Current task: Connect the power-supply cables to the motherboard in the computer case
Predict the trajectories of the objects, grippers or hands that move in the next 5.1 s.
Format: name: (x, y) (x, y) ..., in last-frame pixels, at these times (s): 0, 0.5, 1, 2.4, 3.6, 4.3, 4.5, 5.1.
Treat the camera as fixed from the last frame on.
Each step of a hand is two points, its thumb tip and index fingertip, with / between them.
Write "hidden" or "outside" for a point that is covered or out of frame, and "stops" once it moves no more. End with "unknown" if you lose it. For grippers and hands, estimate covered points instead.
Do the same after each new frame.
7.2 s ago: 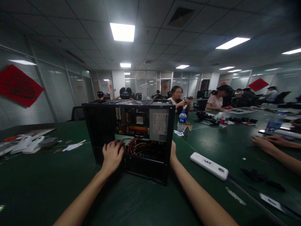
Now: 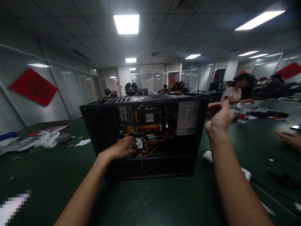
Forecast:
multicolored power-supply cable bundle with black connector: (145, 147) (142, 133) (143, 127) (146, 133) (145, 133) (145, 133) (148, 142) (152, 143)
left hand: (136, 152)/(138, 151) (141, 138)/(141, 135) (133, 143)/(139, 127) (141, 138)/(139, 122) (140, 127)/(138, 120) (139, 132)/(139, 125) (141, 134)/(142, 129) (146, 138)/(149, 138)
right hand: (232, 96)/(213, 106) (137, 134)/(136, 125) (148, 122)/(151, 127) (140, 130)/(143, 137) (144, 121)/(142, 125) (151, 123)/(143, 115) (151, 134)/(141, 130) (158, 137)/(155, 137)

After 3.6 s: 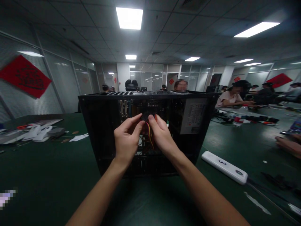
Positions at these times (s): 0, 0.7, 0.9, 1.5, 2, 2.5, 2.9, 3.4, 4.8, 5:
multicolored power-supply cable bundle with black connector: (149, 129) (149, 130) (150, 139) (152, 141) (150, 144) stops
left hand: (144, 123)/(142, 115) (141, 127)/(142, 121) (143, 130)/(144, 126) (146, 135)/(149, 135) (146, 136)/(148, 136) (145, 135)/(146, 137) (145, 135)/(147, 136) (145, 136)/(147, 135) (147, 134)/(147, 135) (147, 134)/(147, 135)
right hand: (149, 115)/(145, 120) (155, 119)/(147, 110) (154, 130)/(143, 126) (158, 135)/(155, 135) (157, 137)/(154, 137) (157, 137)/(155, 137) (158, 137)/(154, 137) (157, 136)/(152, 135) (153, 134)/(151, 133) (156, 136)/(153, 133)

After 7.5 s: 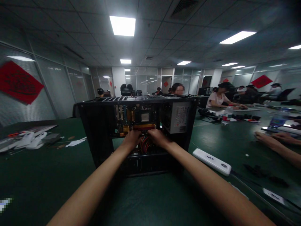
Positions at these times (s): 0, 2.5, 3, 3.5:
left hand: (142, 138)/(141, 137) (135, 162)/(134, 153) (137, 162)/(134, 147) (134, 152)/(129, 144)

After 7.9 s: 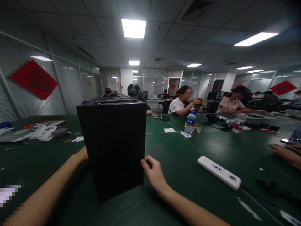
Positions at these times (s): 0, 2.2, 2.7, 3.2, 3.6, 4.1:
black open computer case: (115, 144) (133, 138) (135, 138) (138, 137) stops
multicolored power-supply cable bundle with black connector: hidden (145, 145) (145, 145) (147, 145) (142, 138) (148, 131)

